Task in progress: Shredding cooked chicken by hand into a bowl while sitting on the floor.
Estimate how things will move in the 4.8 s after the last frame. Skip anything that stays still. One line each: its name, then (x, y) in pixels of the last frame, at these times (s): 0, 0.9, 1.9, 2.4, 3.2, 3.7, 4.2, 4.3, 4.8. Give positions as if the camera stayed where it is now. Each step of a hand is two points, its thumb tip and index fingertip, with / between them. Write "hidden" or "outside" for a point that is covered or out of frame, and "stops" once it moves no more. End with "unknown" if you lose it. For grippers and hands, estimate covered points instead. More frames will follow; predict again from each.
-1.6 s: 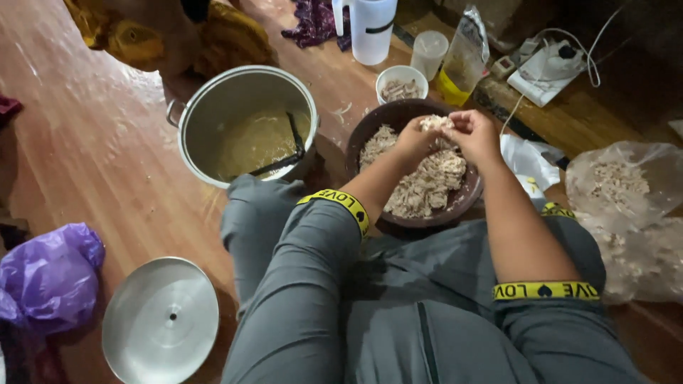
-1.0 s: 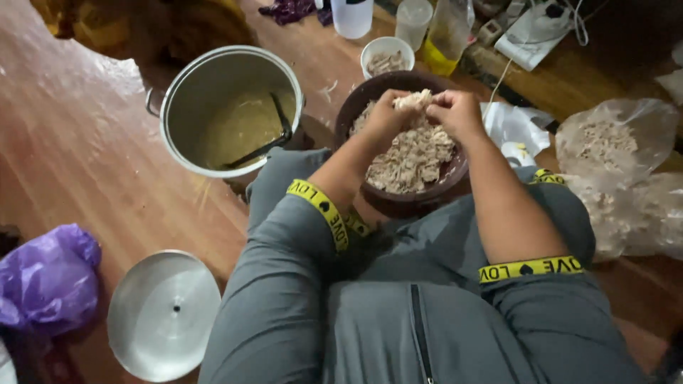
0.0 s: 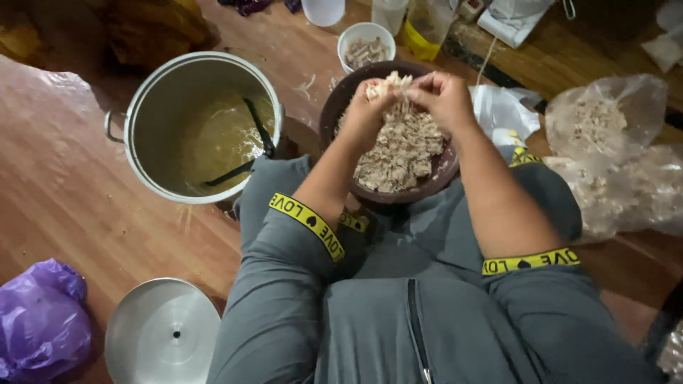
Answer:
piece of cooked chicken: (393, 87) (375, 93) (387, 93) (391, 98) (388, 95) (389, 100) (398, 104) stops
left hand: (392, 97)/(384, 87) (384, 104)/(375, 93) (386, 103)/(384, 91) (390, 111)/(386, 94) (387, 106)/(382, 95) (386, 107)/(380, 94) (388, 113)/(384, 101) (387, 117)/(383, 103) (391, 120)/(390, 106)
right hand: (412, 96)/(413, 92) (395, 95)/(395, 93) (422, 95)/(418, 90) (413, 97)/(411, 96) (391, 107)/(398, 93) (403, 106)/(407, 101) (417, 105)/(415, 100) (418, 105)/(416, 102) (407, 109)/(414, 115)

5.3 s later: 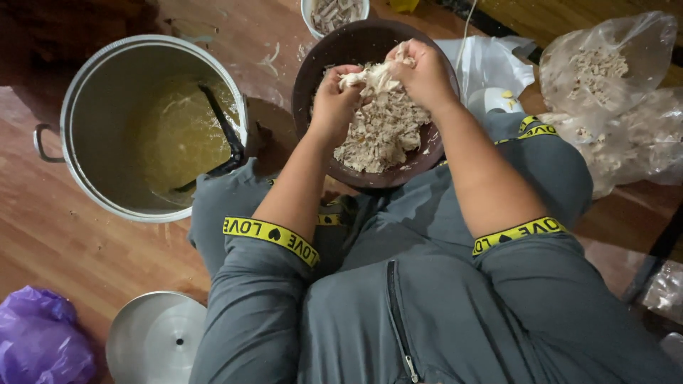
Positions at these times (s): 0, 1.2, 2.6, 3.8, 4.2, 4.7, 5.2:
piece of cooked chicken: (377, 75) (365, 65) (367, 66) (368, 65) (371, 64) (364, 59) (372, 67)
left hand: (358, 87)/(358, 69) (357, 73)/(359, 66) (357, 76)/(359, 69) (361, 73)/(357, 71) (360, 72)/(362, 69) (353, 70)/(354, 66) (364, 74)/(358, 68)
right hand: (397, 69)/(391, 59) (367, 78)/(369, 64) (372, 65)/(376, 60) (369, 75)/(371, 72) (371, 76)/(378, 75) (367, 67)/(371, 62) (378, 72)/(375, 64)

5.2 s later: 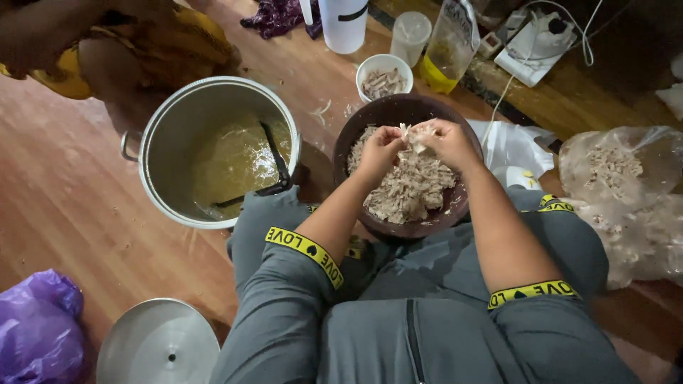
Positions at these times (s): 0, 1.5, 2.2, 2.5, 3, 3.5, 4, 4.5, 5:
piece of cooked chicken: (414, 137) (406, 144) (412, 146) (412, 138) (412, 136) (431, 138) (411, 139) stops
right hand: (419, 141)/(417, 135) (404, 157)/(406, 147) (415, 152)/(410, 137) (412, 147)/(416, 141) (412, 144)/(414, 141) (433, 133)/(430, 128) (417, 142)/(419, 141) stops

